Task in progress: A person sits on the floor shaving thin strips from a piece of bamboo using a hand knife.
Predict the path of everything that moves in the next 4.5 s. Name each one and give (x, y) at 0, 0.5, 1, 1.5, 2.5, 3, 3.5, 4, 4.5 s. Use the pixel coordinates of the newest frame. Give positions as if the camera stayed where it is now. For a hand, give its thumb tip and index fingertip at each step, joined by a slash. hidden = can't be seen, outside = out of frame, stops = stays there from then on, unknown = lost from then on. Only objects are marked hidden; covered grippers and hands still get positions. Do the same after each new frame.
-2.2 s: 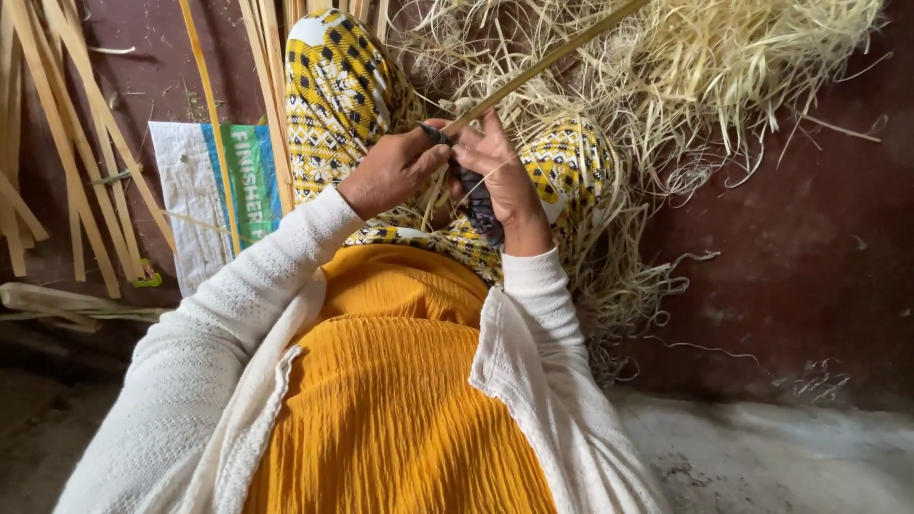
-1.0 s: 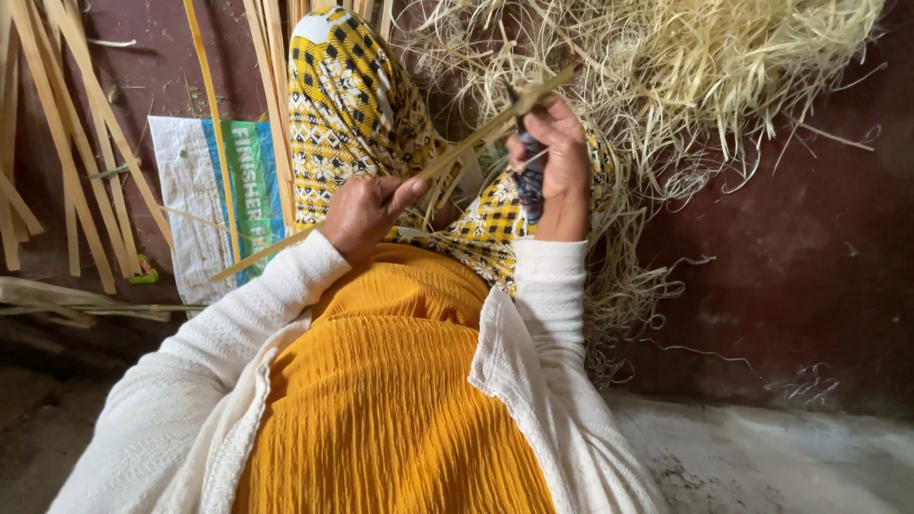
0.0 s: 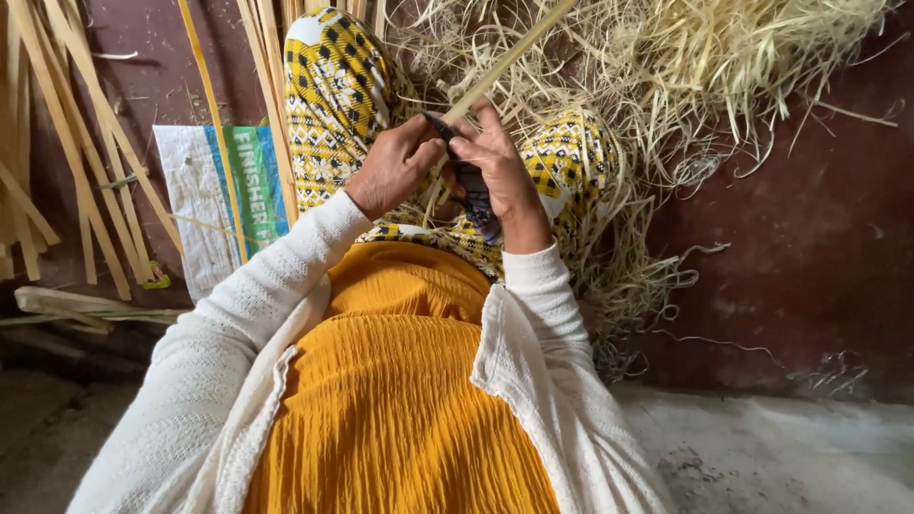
knife with dark cloth-wrapped handle: (466, 173) (470, 170) (489, 156) (522, 142) (468, 175) (505, 151) (586, 126) (526, 131) (526, 137)
thin greenish-yellow bamboo strip: (503, 64) (506, 64) (506, 71) (464, 136) (499, 74) (503, 91) (469, 153) (458, 145) (407, 104)
left hand: (435, 144)/(445, 139) (461, 140)/(453, 146) (448, 152)/(435, 172) (416, 192)/(399, 218) (430, 143)/(442, 147) (427, 169)/(435, 183) (391, 231)/(388, 233) (390, 206)/(396, 205) (315, 117)/(324, 118)
right hand: (455, 143)/(459, 97) (457, 136)/(456, 116) (477, 119)/(479, 106) (519, 105)/(517, 85) (454, 145)/(455, 130) (494, 118)/(494, 93) (597, 81)/(608, 55) (526, 87)/(529, 70) (548, 84)/(526, 93)

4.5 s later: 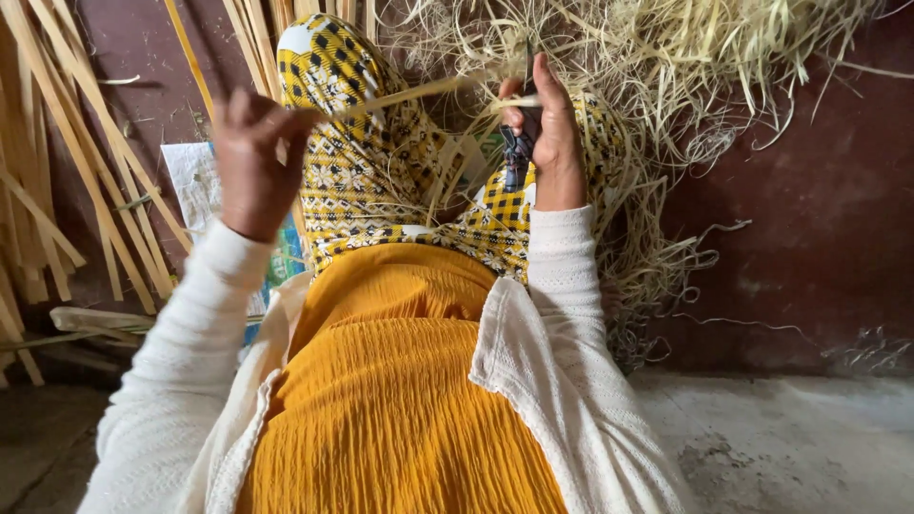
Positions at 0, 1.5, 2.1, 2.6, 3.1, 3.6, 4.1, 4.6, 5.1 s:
knife with dark cloth-wrapped handle: (524, 121) (455, 157) (457, 154) (461, 150) (470, 144) (455, 156) (484, 136) (492, 133) (459, 167)
thin greenish-yellow bamboo strip: (400, 96) (495, 38) (501, 38) (509, 37) (492, 49) (495, 41) (511, 52) (498, 55) (499, 45)
left hand: (310, 115)/(319, 115) (434, 134)/(444, 105) (447, 123)/(445, 104) (450, 132)/(436, 111) (410, 138)/(421, 123) (431, 129)/(443, 123) (417, 155)/(420, 131) (406, 153)/(423, 154) (437, 137)/(443, 153)
right hand: (542, 65)/(521, 76) (441, 125)/(433, 93) (450, 124)/(441, 91) (459, 104)/(448, 115) (466, 107)/(452, 74) (444, 123)/(435, 91) (481, 103)/(476, 63) (488, 92)/(475, 77) (444, 131)/(435, 79)

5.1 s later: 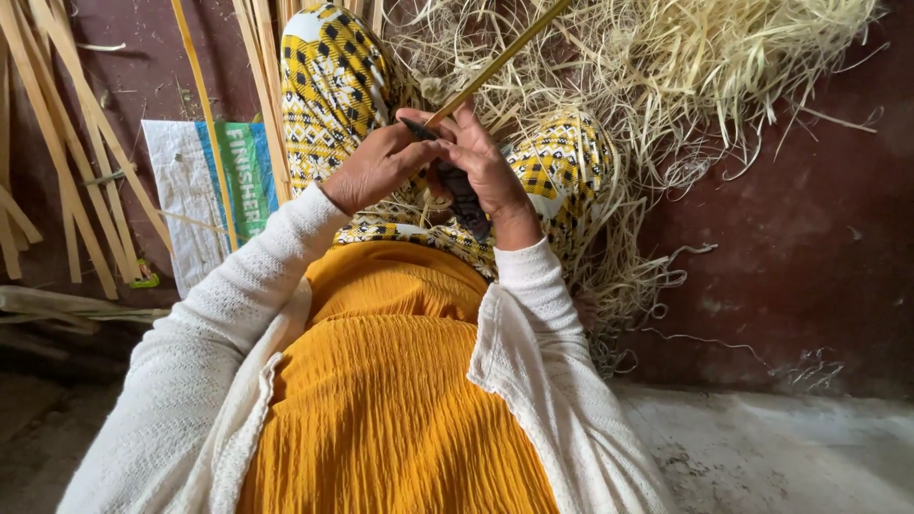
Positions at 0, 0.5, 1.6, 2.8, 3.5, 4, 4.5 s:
knife with dark cloth-wrapped handle: (453, 177) (455, 174) (502, 143) (498, 156) (464, 163) (464, 164) (486, 146)
thin greenish-yellow bamboo strip: (500, 61) (503, 62) (490, 87) (433, 64) (501, 55) (498, 55) (493, 68)
left hand: (434, 146)/(437, 162) (437, 149)/(426, 159) (400, 178)/(371, 220) (387, 130)/(400, 130) (446, 135)/(458, 121) (442, 134)/(439, 145) (424, 143)/(434, 153)
right hand: (440, 140)/(433, 89) (443, 140)/(452, 86) (495, 103)/(491, 75) (486, 117)/(489, 56) (452, 132)/(452, 88) (451, 131)/(446, 107) (478, 113)/(473, 92)

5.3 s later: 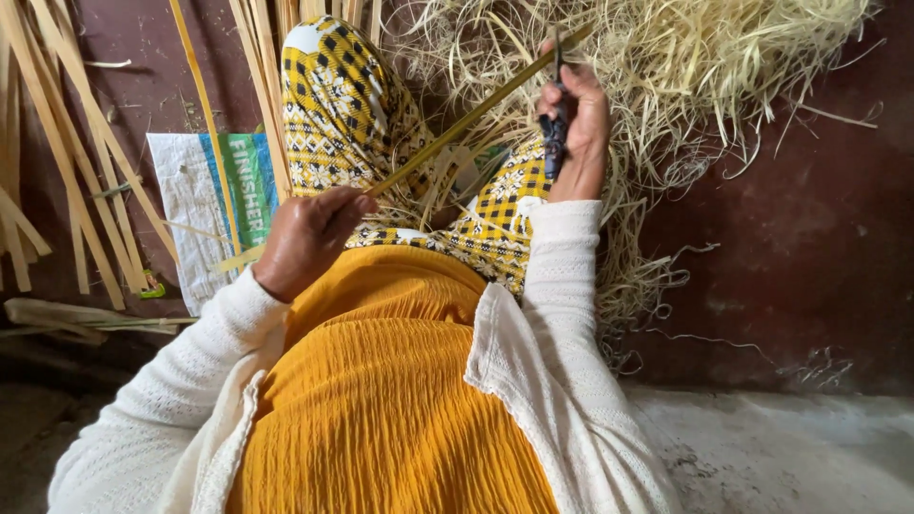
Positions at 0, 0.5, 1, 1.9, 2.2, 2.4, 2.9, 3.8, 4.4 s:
knife with dark cloth-wrapped handle: (556, 109) (578, 121) (456, 172) (453, 178) (452, 178) (452, 175) (478, 158) (511, 141) (595, 118)
thin greenish-yellow bamboo strip: (443, 138) (407, 91) (470, 79) (475, 92) (476, 92) (478, 93) (482, 91) (474, 122) (426, 164)
left hand: (366, 204)/(370, 203) (326, 179)/(336, 184) (428, 150)/(434, 146) (435, 150)/(436, 155) (438, 149)/(428, 164) (437, 146)/(434, 152) (433, 145)/(430, 164) (400, 203)/(399, 221) (314, 260)/(320, 271)
right hand: (566, 67)/(560, 42) (589, 73)/(597, 42) (444, 141)/(448, 100) (438, 149)/(431, 128) (441, 149)/(434, 134) (444, 144)/(441, 136) (465, 127)/(467, 118) (506, 107)/(515, 108) (615, 77)/(619, 74)

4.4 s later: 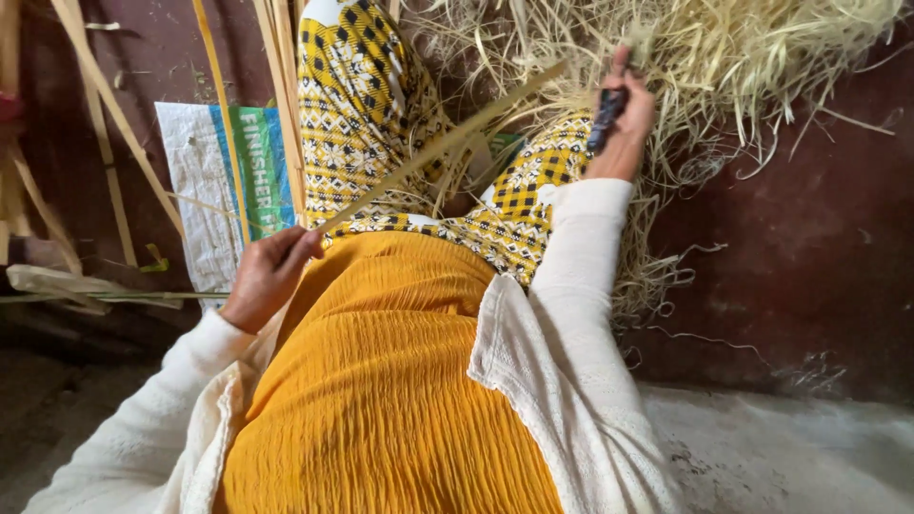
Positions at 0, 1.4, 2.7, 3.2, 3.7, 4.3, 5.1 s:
knife with dark cloth-wrapped handle: (608, 109) (510, 134) (593, 114) (469, 164) (483, 154) (496, 141) (520, 129)
thin greenish-yellow bamboo strip: (436, 148) (503, 62) (440, 120) (512, 79) (499, 96) (486, 106) (468, 121)
left hand: (316, 243)/(323, 255) (448, 123)/(449, 131) (353, 212)/(358, 206) (433, 134)/(433, 135) (412, 157)/(416, 155) (399, 182)/(404, 176) (366, 212)/(373, 206)
right hand: (632, 67)/(637, 63) (501, 92)/(496, 71) (607, 58)/(614, 32) (455, 134)/(450, 122) (468, 125)/(471, 113) (487, 111)/(484, 94) (511, 87)/(509, 69)

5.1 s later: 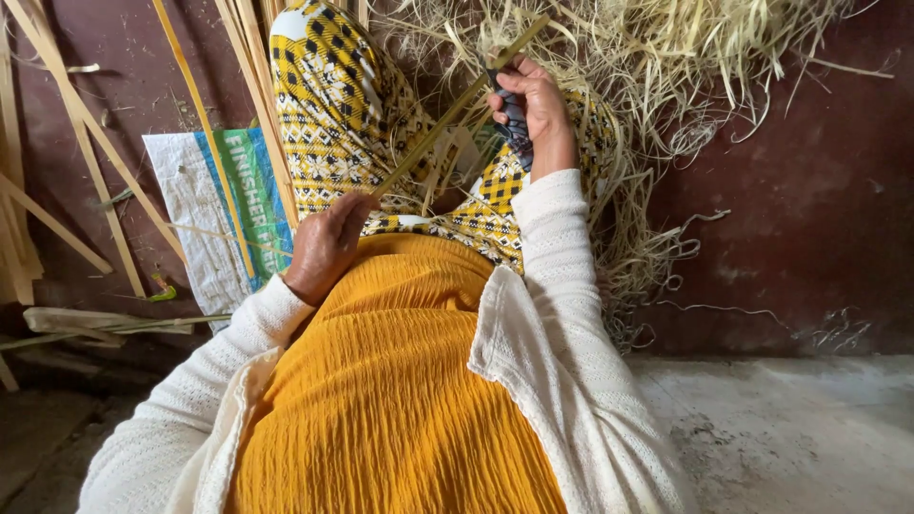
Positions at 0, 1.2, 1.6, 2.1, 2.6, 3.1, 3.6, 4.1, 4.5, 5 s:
knife with dark cloth-wrapped handle: (513, 114) (542, 87) (529, 95) (527, 101) (515, 94) (515, 93) (513, 94) (515, 94) (517, 95) (522, 86)
thin greenish-yellow bamboo strip: (457, 109) (436, 115) (400, 125) (188, 142) (180, 148) stops
flat tan bamboo strip: hidden hidden hidden hidden hidden hidden hidden hidden (255, 64) (245, 42)
left hand: (367, 212)/(373, 205) (376, 177)/(382, 176) (365, 163)/(367, 163) (232, 156)/(200, 135) (269, 136)/(258, 109) (271, 129)/(262, 110) (269, 123)/(250, 112) (277, 128)/(262, 116) (271, 120)/(267, 115) (262, 92)/(250, 66)
right hand: (499, 74)/(496, 55) (562, 28)/(545, 39) (537, 33)/(530, 37) (540, 36)/(529, 31) (519, 35)/(516, 33) (519, 37)/(511, 31) (514, 39)/(510, 36) (514, 43)/(512, 39) (515, 42)/(514, 39) (530, 43)/(524, 35)

